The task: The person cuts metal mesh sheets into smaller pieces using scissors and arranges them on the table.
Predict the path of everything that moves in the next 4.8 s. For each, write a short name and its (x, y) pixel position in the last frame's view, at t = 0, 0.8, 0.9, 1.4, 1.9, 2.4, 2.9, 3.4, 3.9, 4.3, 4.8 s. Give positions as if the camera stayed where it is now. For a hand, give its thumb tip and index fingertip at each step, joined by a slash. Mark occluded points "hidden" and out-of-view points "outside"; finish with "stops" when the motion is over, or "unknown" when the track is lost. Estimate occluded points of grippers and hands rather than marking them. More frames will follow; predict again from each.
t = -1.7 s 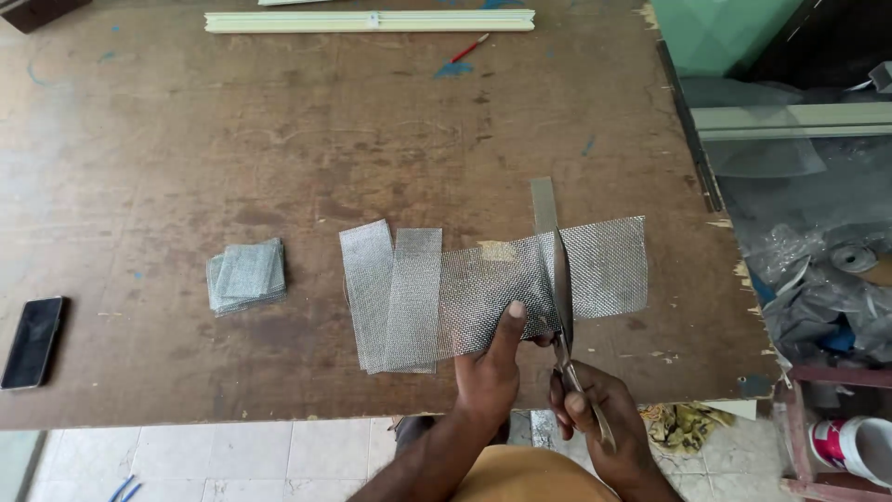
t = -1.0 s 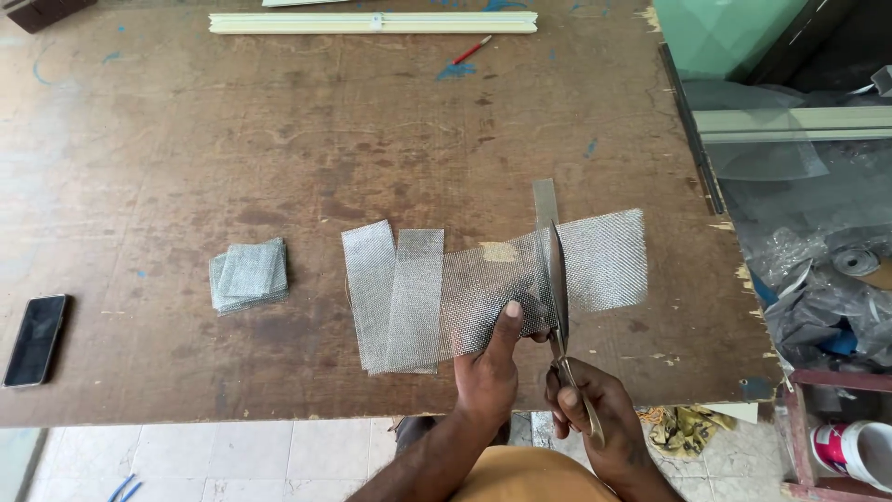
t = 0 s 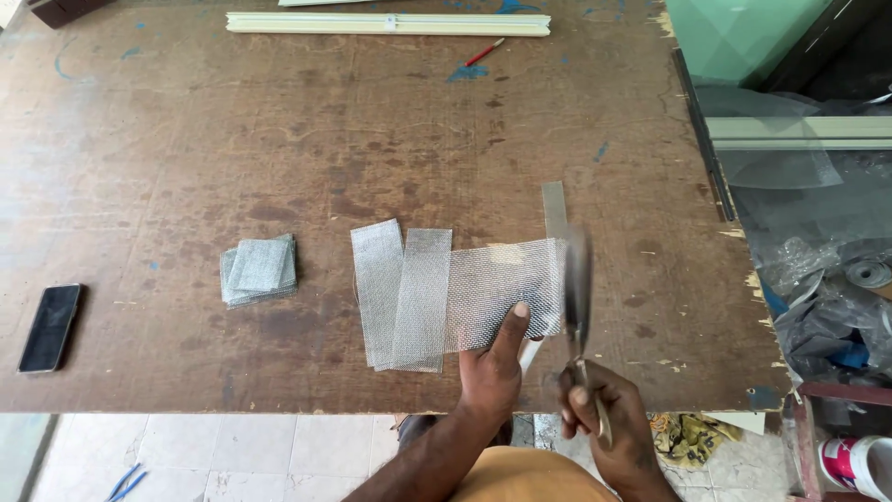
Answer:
large metal scissors: (577, 342) (654, 300) (611, 326) (569, 349) (571, 351) (571, 352) (566, 344) (558, 343) (554, 342) (554, 338) (560, 337)
wire mesh sheet: (481, 296) (513, 259) (506, 245) (546, 258) (550, 262) (550, 263) (545, 259) (534, 260) (519, 274) (521, 284) (457, 288)
left hand: (523, 312)/(529, 325) (484, 292)/(504, 299) (480, 282)/(500, 285) (510, 292)/(520, 288) (513, 300)/(532, 310) (515, 298)/(534, 312) (510, 292)/(510, 283) (456, 283)/(423, 238) (497, 312)/(484, 249) (500, 318)/(488, 257) (462, 310)/(424, 249)
right hand: (574, 385)/(578, 407) (645, 343)/(616, 345) (616, 365)/(584, 369) (576, 397)/(551, 394) (579, 399)/(552, 394) (579, 397)/(551, 391) (573, 385)/(562, 407) (560, 394)/(554, 409) (561, 389)/(552, 406) (558, 387)/(550, 401) (565, 383)/(562, 400)

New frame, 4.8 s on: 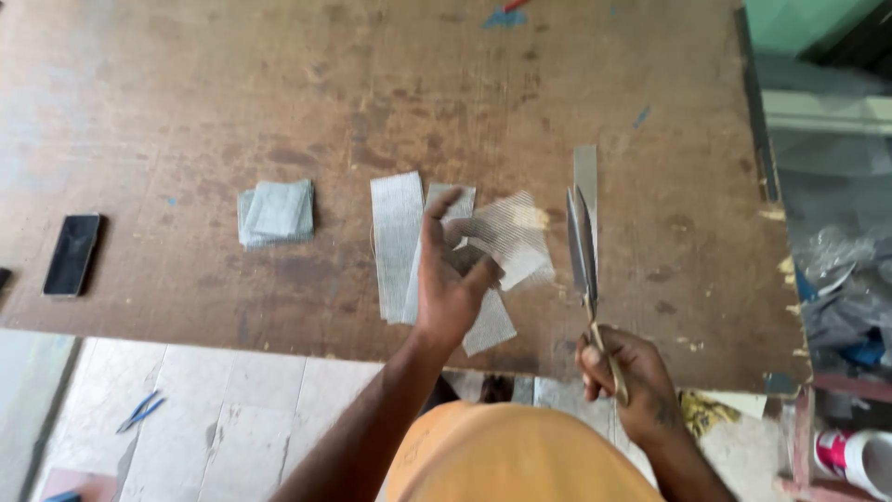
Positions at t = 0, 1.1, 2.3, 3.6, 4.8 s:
wire mesh sheet: (488, 240) (482, 313) (489, 309) (515, 307) (526, 306)
small wire mesh square: (488, 323) (488, 323) (488, 323) (523, 300) (528, 297)
small wire mesh square: (521, 255) (521, 255) (492, 244) (518, 290) (527, 299)
left hand: (491, 264)/(458, 195) (471, 324)/(458, 310) (490, 264)/(483, 215) (508, 301)/(498, 286) (513, 314)/(509, 300)
right hand: (588, 348)/(582, 364) (596, 345)/(599, 378) (590, 346)/(610, 350) (528, 328)/(530, 322) (533, 316)/(551, 288)

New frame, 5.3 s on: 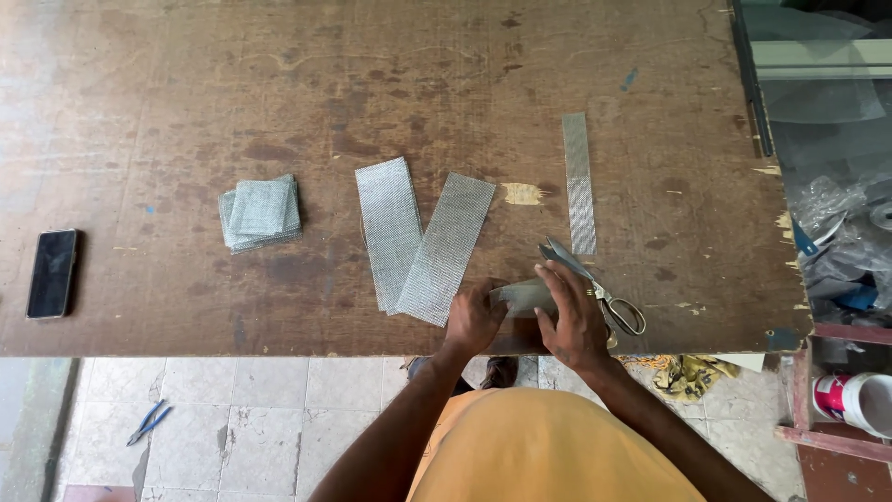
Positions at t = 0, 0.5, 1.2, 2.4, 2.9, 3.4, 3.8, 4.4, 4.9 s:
wire mesh sheet: (523, 296) (523, 295) (521, 300) (519, 299) (541, 300) (494, 278) (526, 296) (538, 294) (539, 157)
small wire mesh square: (523, 298) (523, 298) (521, 301) (519, 302) (541, 303) (565, 307) (529, 299) (538, 297) (540, 160)
small wire mesh square: (523, 293) (524, 292) (521, 299) (520, 296) (543, 297) (494, 277) (526, 294) (538, 294) (538, 157)
left hand: (507, 305)/(504, 287) (513, 310)/(503, 293) (507, 309)/(506, 291) (490, 286)/(505, 294) (526, 298)/(537, 288) (467, 265)/(477, 265) (492, 276)/(510, 285) (506, 292)/(505, 289) (433, 310)/(407, 278)
right hand: (538, 310)/(542, 265) (550, 303)/(558, 263) (540, 312)/(574, 263) (537, 313)/(544, 302) (546, 304)/(534, 301) (578, 304)/(586, 277) (539, 294)/(554, 259) (558, 293)/(553, 285) (570, 165)/(577, 161)

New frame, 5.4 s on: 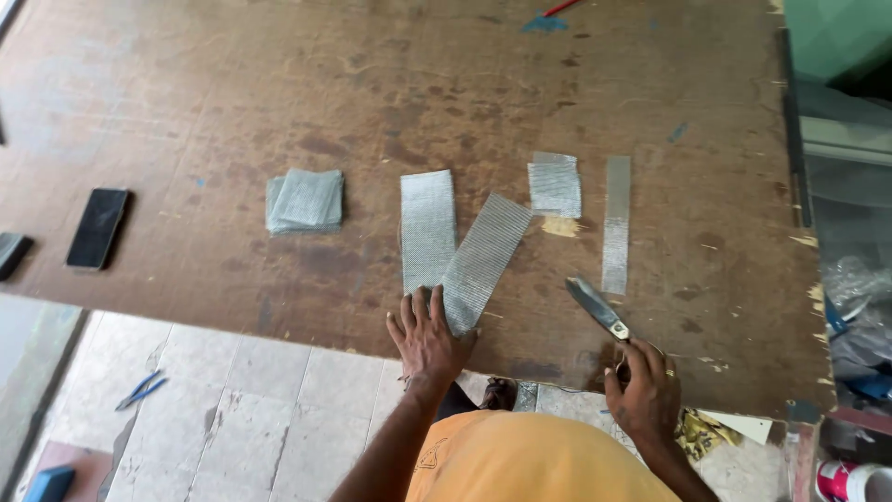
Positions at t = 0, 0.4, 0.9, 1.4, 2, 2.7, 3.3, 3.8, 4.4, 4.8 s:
large metal scissors: (619, 329) (625, 336) (606, 346) (570, 343) stops
long wire mesh strip: (482, 262) (489, 265) (499, 245) (591, 225) (596, 235) (599, 234) (600, 231) (588, 237) (601, 248) (594, 249)
left hand: (476, 334)/(433, 286) (463, 325)/(442, 278) (459, 295)/(462, 244) (501, 288)/(532, 220) (493, 287)/(549, 223) (492, 289)/(548, 220) (514, 298)/(552, 221) (508, 275)/(545, 217) (512, 295)/(553, 233) (505, 298)/(551, 229)
right hand: (612, 367)/(627, 343) (632, 374)/(643, 356) (621, 385)/(602, 388) (602, 389)/(568, 379) (611, 390)/(578, 382) (607, 385)/(592, 392) (606, 381)/(594, 395) (599, 385)/(599, 401) stops

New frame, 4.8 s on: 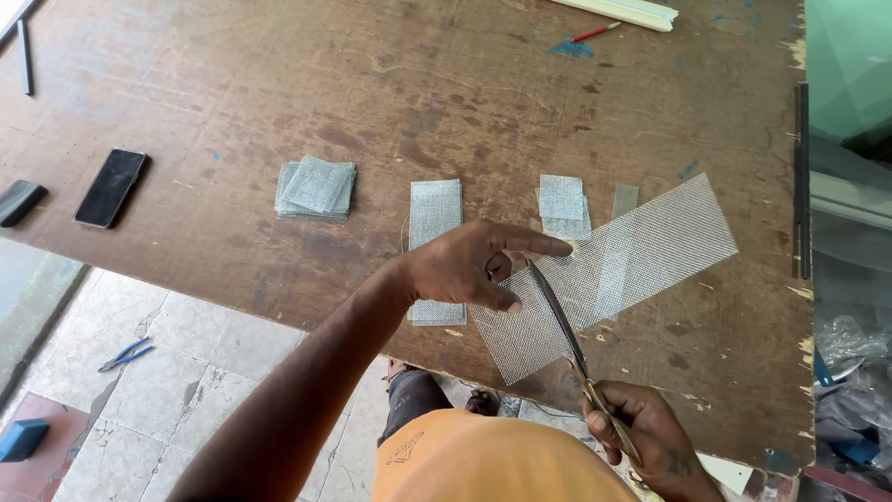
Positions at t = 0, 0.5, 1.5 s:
large metal scissors: (577, 363) (614, 364) (725, 289)
long wire mesh strip: (606, 273) (624, 197) (605, 243)
left hand: (512, 311)/(565, 249) (515, 302)/(548, 224) (546, 320)/(553, 301)
right hand: (589, 411)/(589, 426) (621, 426)/(603, 415) (647, 335)/(664, 327)

